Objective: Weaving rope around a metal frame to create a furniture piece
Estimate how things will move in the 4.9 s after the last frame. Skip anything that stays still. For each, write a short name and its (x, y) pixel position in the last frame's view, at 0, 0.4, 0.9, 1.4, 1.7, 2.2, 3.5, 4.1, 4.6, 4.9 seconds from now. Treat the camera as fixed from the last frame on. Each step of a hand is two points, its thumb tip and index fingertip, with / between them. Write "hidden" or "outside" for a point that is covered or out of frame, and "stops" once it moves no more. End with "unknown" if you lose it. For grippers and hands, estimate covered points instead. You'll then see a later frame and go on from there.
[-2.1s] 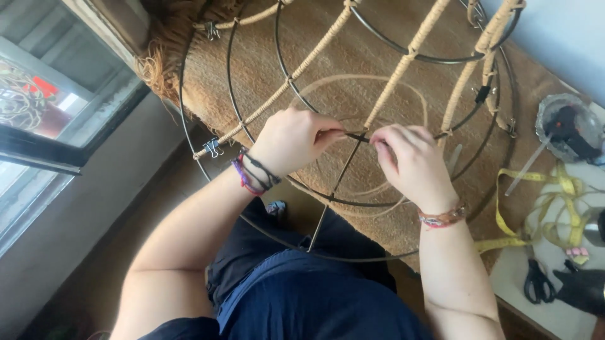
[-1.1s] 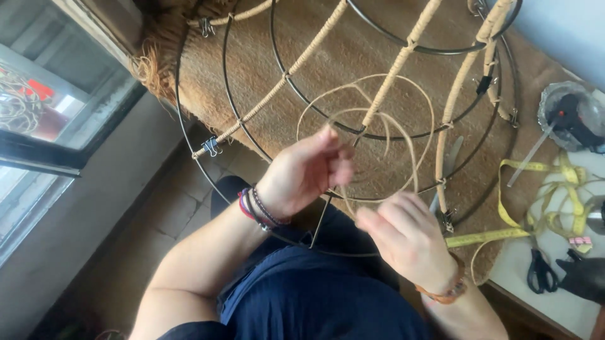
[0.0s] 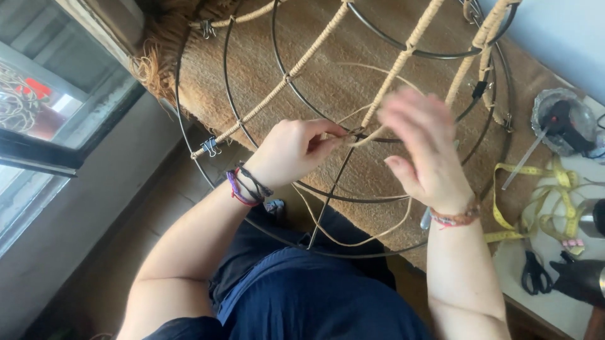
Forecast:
tan weaving rope strand: (364, 140) (371, 129) (376, 131) (377, 135) (379, 116) (393, 160) (375, 149) (340, 131) (365, 141) (381, 156)
left hand: (335, 143)/(341, 137) (342, 122)/(341, 116) (348, 108)/(343, 106) (385, 101)/(365, 85) (363, 172)/(359, 170) (338, 128)/(340, 127) (374, 94)/(371, 76) (280, 155)/(264, 127) (354, 138)/(370, 143) (355, 139)/(367, 146)
right hand: (385, 155)/(375, 118) (385, 133)/(376, 132) (384, 133)/(380, 134) (388, 133)/(388, 129) (377, 186)/(378, 184) (471, 229)/(468, 237) (388, 138)/(383, 136) (386, 163)/(383, 167) (377, 190)/(367, 186) (439, 196)/(427, 194)

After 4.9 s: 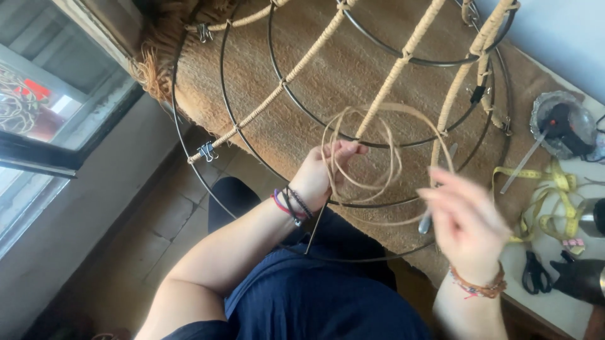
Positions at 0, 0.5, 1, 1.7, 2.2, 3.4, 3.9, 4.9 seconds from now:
tan weaving rope strand: (378, 156) (371, 158) (357, 130) (372, 126) (375, 150) (351, 147) (346, 139) (323, 132)
left hand: (352, 139)/(364, 146) (336, 153)/(341, 164) (347, 125)/(344, 138) (319, 125)/(327, 135) (359, 174)/(367, 150) (362, 165)/(372, 179) (306, 178)/(304, 174) (387, 143)/(385, 131)
right hand: (435, 196)/(424, 194) (387, 179)/(380, 168) (366, 129)/(359, 112) (391, 129)/(395, 115) (412, 174)/(398, 180) (376, 160)/(364, 157) (352, 159)/(355, 161) (356, 172)/(357, 165)

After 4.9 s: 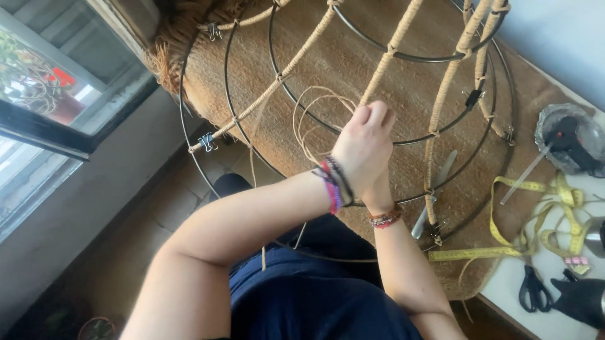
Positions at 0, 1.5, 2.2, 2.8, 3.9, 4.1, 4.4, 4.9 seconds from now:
tan weaving rope strand: (317, 127) (327, 136) (341, 149) (339, 145) (345, 148) (356, 143) (390, 168) (342, 134)
left hand: (375, 139)/(374, 128) (307, 198)/(306, 190) (325, 236)/(331, 229) (288, 172)/(294, 167) (293, 194)/(285, 190) (334, 165)/(324, 177) (388, 122)/(401, 117) (424, 204)/(412, 190)
right hand: (346, 168)/(351, 163) (345, 152)/(347, 168) (344, 150)/(344, 166) (346, 150)/(346, 164) (348, 147)/(350, 163) (346, 149)/(350, 164) (358, 150)/(358, 158) (353, 149)/(351, 157)

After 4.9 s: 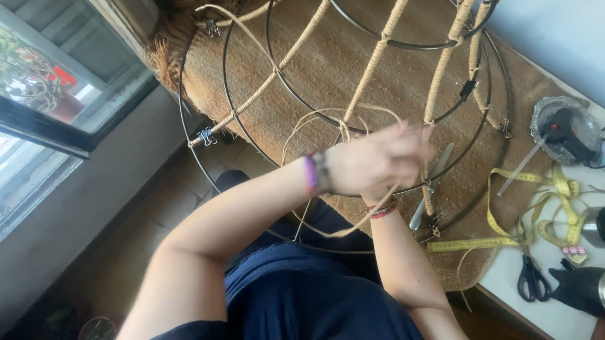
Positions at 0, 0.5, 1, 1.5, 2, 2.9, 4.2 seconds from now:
tan weaving rope strand: (336, 127) (320, 142) (324, 144) (340, 123) (309, 126) (316, 131) (315, 150)
left hand: (416, 194)/(404, 180) (217, 190)/(238, 180) (290, 112)/(282, 107) (290, 144)/(288, 119) (396, 131)/(374, 115) (339, 154)/(338, 153) (239, 167)/(228, 156)

